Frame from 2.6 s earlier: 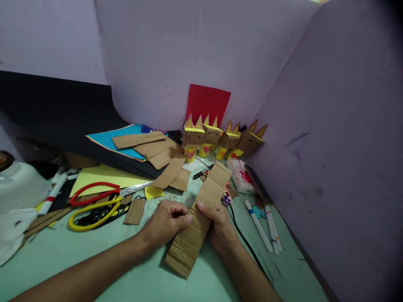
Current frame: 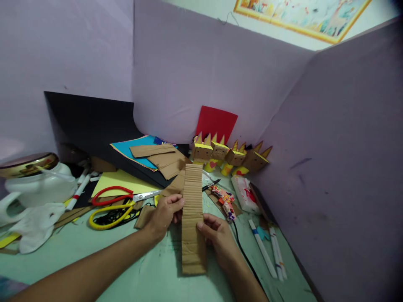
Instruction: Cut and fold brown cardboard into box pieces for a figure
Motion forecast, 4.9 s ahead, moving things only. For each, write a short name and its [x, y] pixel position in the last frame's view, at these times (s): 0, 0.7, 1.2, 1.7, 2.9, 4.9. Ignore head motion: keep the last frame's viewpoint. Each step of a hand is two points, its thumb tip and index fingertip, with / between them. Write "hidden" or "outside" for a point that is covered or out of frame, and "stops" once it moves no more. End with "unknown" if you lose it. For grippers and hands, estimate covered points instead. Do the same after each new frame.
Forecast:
long corrugated cardboard strip: [193, 217] [195, 222] [193, 219] [196, 220] [207, 233] [206, 231]
left hand: [187, 200]/[186, 207] [191, 204]/[188, 210] [196, 210]/[190, 215] [195, 216]/[184, 224] [187, 218]/[201, 219] [117, 197]/[130, 185]
right hand: [194, 224]/[192, 221] [197, 218]/[195, 222] [200, 215]/[197, 219] [201, 215]/[202, 223] unknown

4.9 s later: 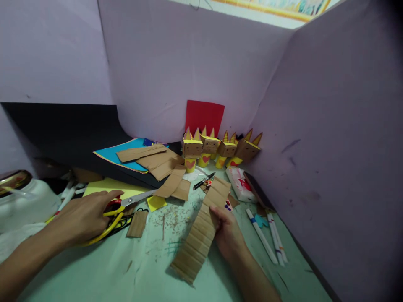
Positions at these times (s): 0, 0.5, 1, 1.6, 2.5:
long corrugated cardboard strip: [203, 229] [205, 219] [230, 202] [224, 204] [224, 202]
red and yellow scissors: [120, 206] [141, 215] [194, 220] stops
left hand: [105, 208]/[119, 192] [149, 217]/[148, 217] [182, 227]/[192, 209] [183, 223]/[190, 206] [180, 228]/[189, 226]
right hand: [210, 206]/[208, 200] [215, 202]/[212, 196] [222, 205]/[217, 200] [216, 209]/[210, 203] [216, 210]/[209, 204]

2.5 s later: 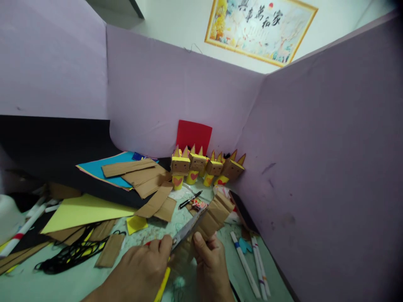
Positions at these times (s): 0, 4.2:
long corrugated cardboard strip: [205, 226] [165, 268]
red and yellow scissors: [171, 247] [104, 210]
left hand: [157, 257]/[167, 254] [147, 227]/[144, 237]
right hand: [195, 235]/[190, 228] [169, 240]/[164, 239]

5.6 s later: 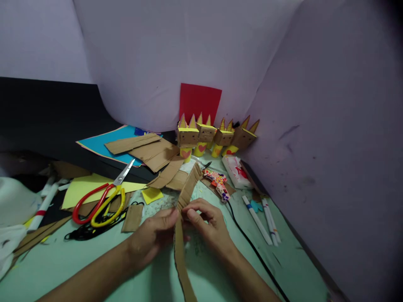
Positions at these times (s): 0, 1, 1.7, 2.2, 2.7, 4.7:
long corrugated cardboard strip: [179, 226] [187, 224] [187, 219] stops
short creased cardboard strip: [166, 174] [170, 171] [169, 174] [206, 200] [202, 218] [189, 196]
left hand: [184, 210]/[194, 212] [159, 184]/[159, 182] [155, 186]/[155, 177] [171, 219]/[189, 202] unknown
right hand: [188, 210]/[182, 214] [197, 202]/[197, 189] [199, 203]/[200, 191] [205, 191]/[196, 187] [199, 206]/[195, 194] [215, 264]/[216, 264]

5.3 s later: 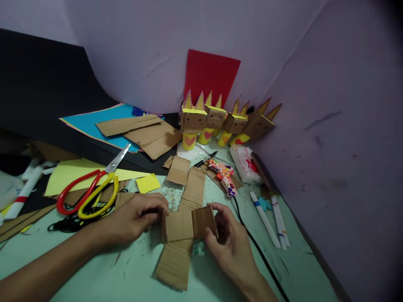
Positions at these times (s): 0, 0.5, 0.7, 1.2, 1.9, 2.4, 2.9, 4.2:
short creased cardboard strip: [188, 224] [183, 224] [188, 229] [191, 228] [192, 229] [190, 227] [216, 211] [219, 212]
left hand: [161, 215]/[166, 222] [168, 225]/[180, 208] [169, 240]/[184, 205] [176, 237]/[197, 211] [182, 241]/[202, 217] [184, 242]/[194, 203] [185, 204]/[179, 205] [194, 200]/[185, 196]
right hand: [206, 228]/[206, 209] [185, 244]/[184, 212] [188, 250]/[193, 213] [187, 250]/[196, 213] [189, 254]/[194, 207] [188, 243]/[192, 213] [212, 219]/[223, 198] [215, 219]/[224, 200]

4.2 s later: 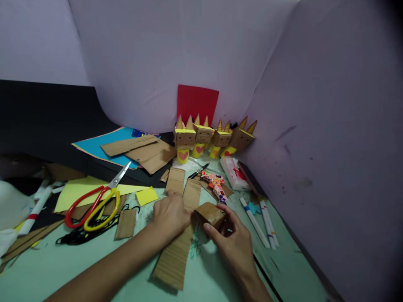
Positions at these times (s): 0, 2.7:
long corrugated cardboard strip: [181, 235] [168, 235]
left hand: [189, 208]/[181, 206] [176, 217]/[172, 220]
right hand: [207, 222]/[215, 206] [188, 185]/[186, 188]

